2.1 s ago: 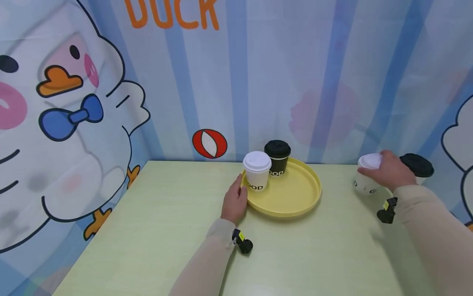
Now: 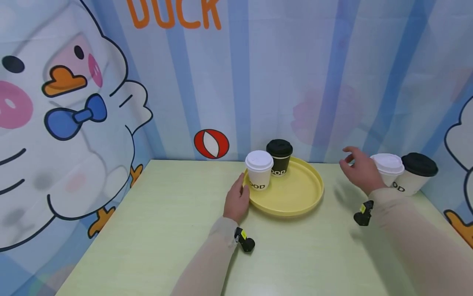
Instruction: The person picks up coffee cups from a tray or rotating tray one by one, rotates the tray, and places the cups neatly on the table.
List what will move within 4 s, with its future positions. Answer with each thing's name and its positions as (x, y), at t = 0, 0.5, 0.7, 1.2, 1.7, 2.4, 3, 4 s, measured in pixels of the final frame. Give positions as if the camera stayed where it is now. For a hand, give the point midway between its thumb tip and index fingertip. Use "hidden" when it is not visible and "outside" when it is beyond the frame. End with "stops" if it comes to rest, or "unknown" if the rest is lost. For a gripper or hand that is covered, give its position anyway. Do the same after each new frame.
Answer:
right hand: (332, 155) (316, 182) stops

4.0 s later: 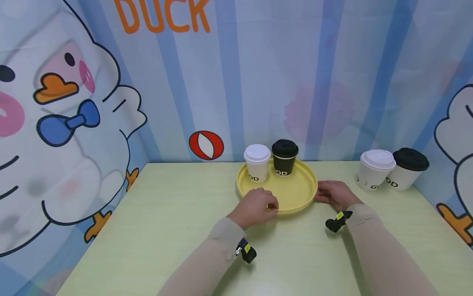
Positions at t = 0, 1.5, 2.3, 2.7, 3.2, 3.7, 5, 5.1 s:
black coffee cup with black lid: (285, 158) (285, 158) (285, 158) (285, 158) (285, 158) (289, 161) (395, 147) (401, 154)
left hand: (273, 206) (242, 173) (242, 177) unknown
right hand: (309, 182) (308, 181) (309, 181) (312, 168) (292, 139) (287, 150) (392, 132) (397, 139)

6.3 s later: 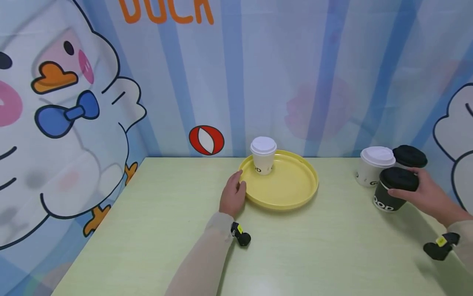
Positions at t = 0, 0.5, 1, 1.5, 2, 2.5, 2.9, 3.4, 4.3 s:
right hand: (389, 175) (388, 174) (387, 174) (392, 156) (358, 139) (322, 158) (315, 171) (310, 177) (310, 177)

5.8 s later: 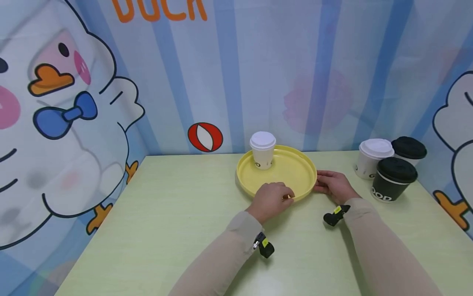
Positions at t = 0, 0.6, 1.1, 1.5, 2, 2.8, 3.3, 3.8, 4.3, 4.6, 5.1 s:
left hand: (289, 196) (280, 197) (274, 197) (270, 196) (264, 195) (258, 193) (255, 190) (278, 186) (295, 195) (291, 195) (285, 196)

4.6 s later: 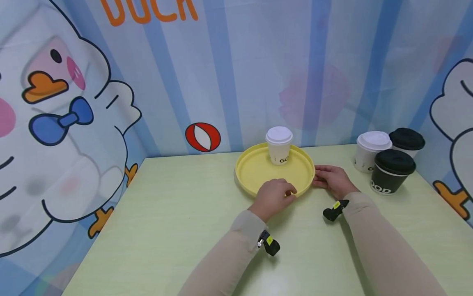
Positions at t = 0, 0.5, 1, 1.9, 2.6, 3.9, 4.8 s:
left hand: (290, 192) (284, 193) (278, 194) (269, 193) (241, 164) (242, 167) unknown
right hand: (308, 167) (308, 167) (308, 167) (308, 167) (308, 167) (312, 130) (282, 140)

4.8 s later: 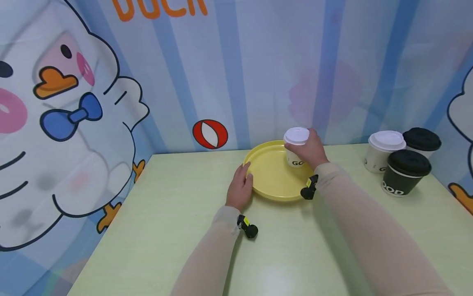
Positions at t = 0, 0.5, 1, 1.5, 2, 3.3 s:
white coffee cup with white lid: (296, 146) (305, 136) (373, 100) (452, 121) (468, 137) (448, 171)
right hand: (291, 138) (300, 128) (367, 91) (450, 108) (465, 124) (442, 159)

